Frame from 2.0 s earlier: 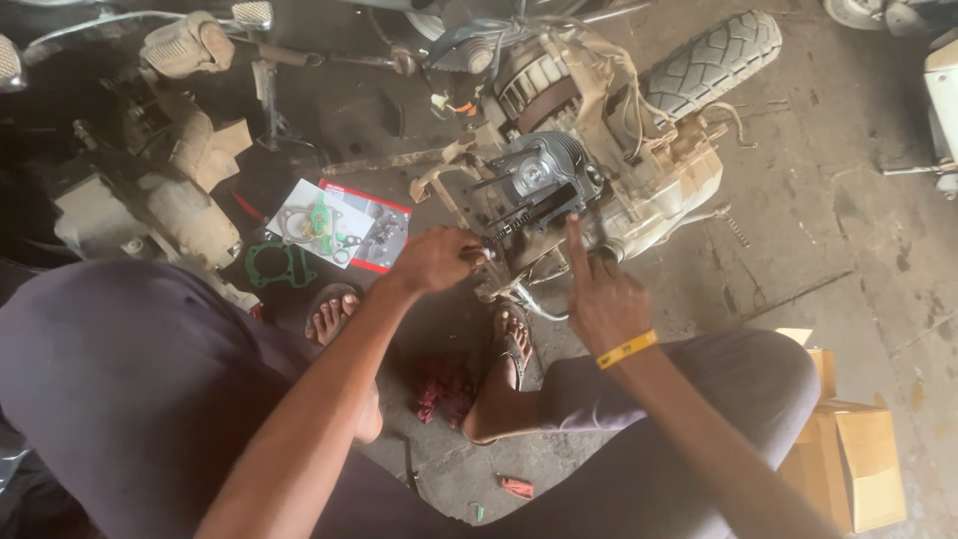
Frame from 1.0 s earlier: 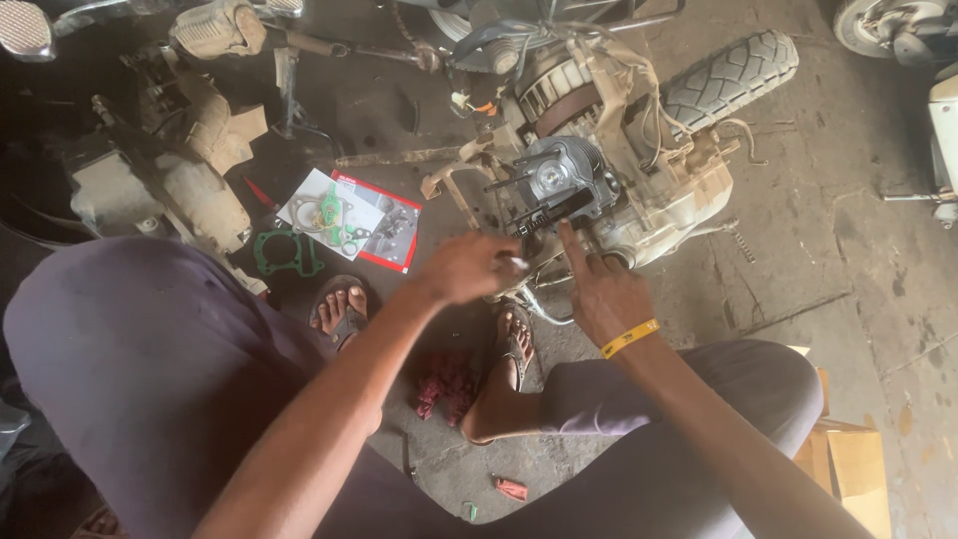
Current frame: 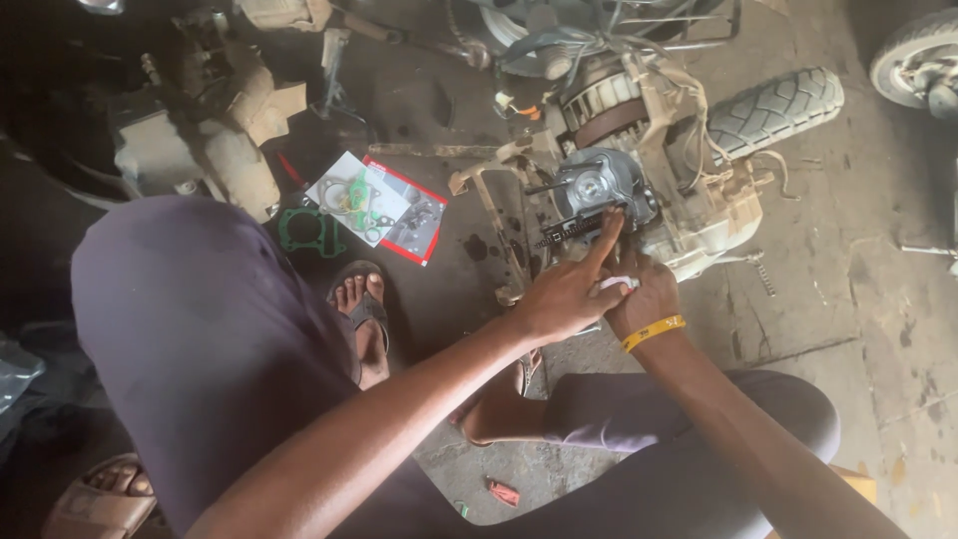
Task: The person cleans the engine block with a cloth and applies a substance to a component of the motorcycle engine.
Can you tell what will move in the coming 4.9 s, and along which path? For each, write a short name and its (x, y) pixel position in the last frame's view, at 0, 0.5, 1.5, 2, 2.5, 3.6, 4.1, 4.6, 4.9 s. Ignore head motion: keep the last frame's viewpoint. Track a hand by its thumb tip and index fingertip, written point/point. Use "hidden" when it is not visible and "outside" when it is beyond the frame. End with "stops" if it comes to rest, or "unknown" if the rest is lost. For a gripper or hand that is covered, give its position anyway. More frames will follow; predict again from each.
small white and red sealant tube: (617, 283) (619, 284) (594, 288) (601, 300) (603, 306) (597, 321) hidden hidden hidden
left hand: (631, 293)/(615, 210) (630, 295)/(615, 212) (598, 298)/(592, 283) (602, 308)/(594, 296) (600, 309)/(599, 301) (558, 326)/(594, 309) (491, 365)/(496, 365) (486, 367)/(497, 360) (484, 368)/(494, 362)
right hand: (601, 280)/(601, 255) (599, 278)/(607, 221) (620, 307)/(636, 278) (628, 308)/(627, 287) (624, 300)/(623, 281) (613, 301)/(615, 267) (609, 273)/(594, 213) (606, 270)/(580, 216) (590, 257)/(568, 203)

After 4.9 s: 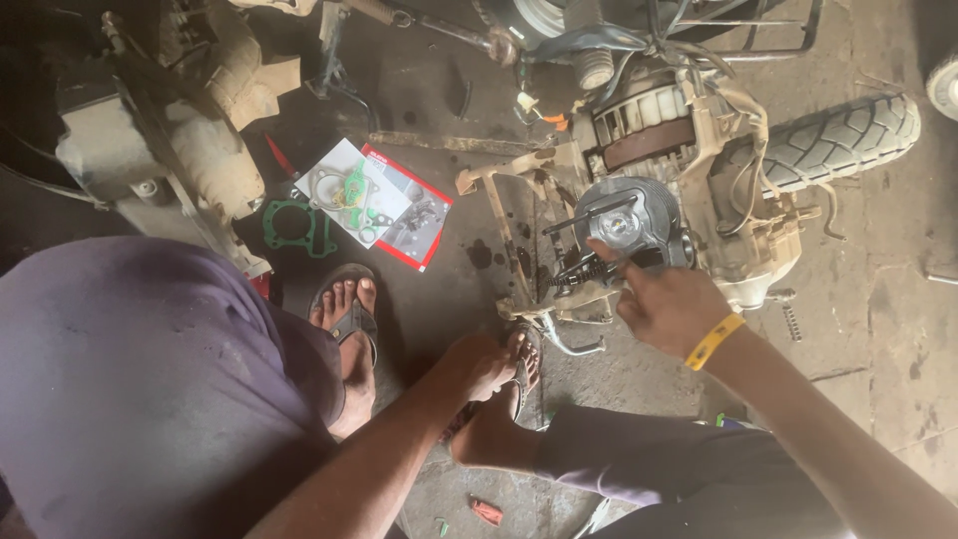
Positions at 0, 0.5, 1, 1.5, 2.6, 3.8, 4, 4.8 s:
small white and red sealant tube: hidden hidden hidden (435, 332) (430, 339) (429, 337) (432, 328) (407, 286)
left hand: (488, 387)/(499, 381) (487, 386)/(496, 379) (481, 384)/(489, 378) (471, 377)/(477, 371) (470, 376)/(473, 371) (465, 370)/(466, 367) (464, 365)/(464, 362) (445, 319)/(441, 312)
right hand: (623, 299)/(604, 235) (621, 295)/(600, 223) (612, 297)/(591, 238) (679, 291)/(660, 240) (687, 259)/(656, 211) (693, 328)/(675, 274) (691, 331)/(674, 278) (687, 313)/(670, 269)

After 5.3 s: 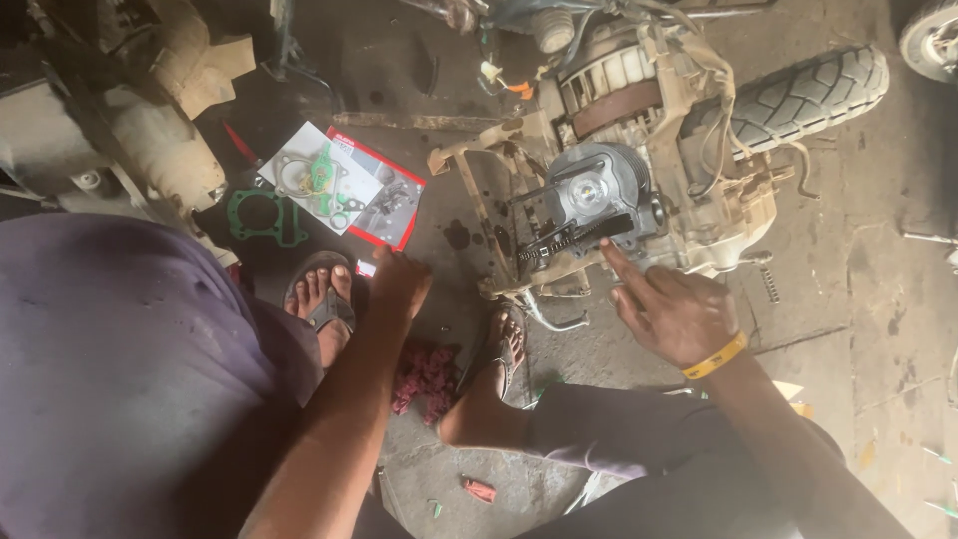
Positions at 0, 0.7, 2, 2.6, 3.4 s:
small white and red sealant tube: (367, 268) (364, 277) (435, 284) stops
dark red cloth rag: (425, 379) (425, 379) (438, 340) (459, 349) (391, 331)
left hand: (412, 291)/(412, 280) (407, 296)/(407, 287) (376, 234)/(378, 235) (438, 272)/(441, 280) (324, 236)/(300, 223)
right hand: (613, 286)/(604, 239) (565, 298)/(558, 252) (458, 313)/(425, 311) (480, 330)/(477, 309) (502, 357)/(494, 326)

